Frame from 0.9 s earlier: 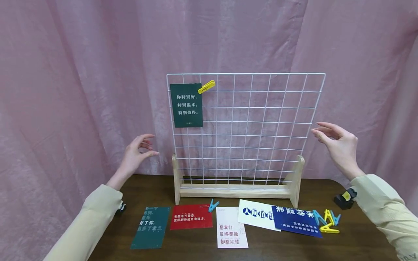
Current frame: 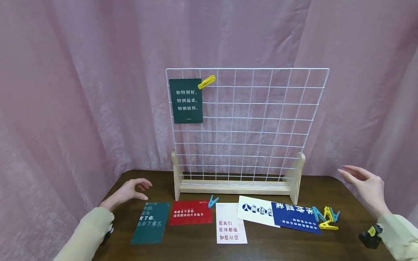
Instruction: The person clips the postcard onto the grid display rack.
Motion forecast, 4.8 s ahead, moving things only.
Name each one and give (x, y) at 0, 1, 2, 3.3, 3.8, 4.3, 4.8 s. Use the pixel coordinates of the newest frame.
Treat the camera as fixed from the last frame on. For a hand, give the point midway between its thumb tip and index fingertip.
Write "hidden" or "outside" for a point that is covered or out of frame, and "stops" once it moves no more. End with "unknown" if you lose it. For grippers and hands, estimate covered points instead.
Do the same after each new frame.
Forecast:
green postcard with faded text: (151, 223) (151, 223) (150, 215) (149, 202) (144, 189) (145, 173) (149, 163)
blue clothespin: (335, 215) (335, 215) (335, 215) (338, 215) (338, 200) (342, 184) (340, 166)
left hand: (148, 191) (150, 205) (145, 199) (143, 185) (138, 174) (134, 162) (137, 153)
right hand: (341, 171) (338, 189) (334, 205) (337, 212) (340, 200) (345, 185) (344, 167)

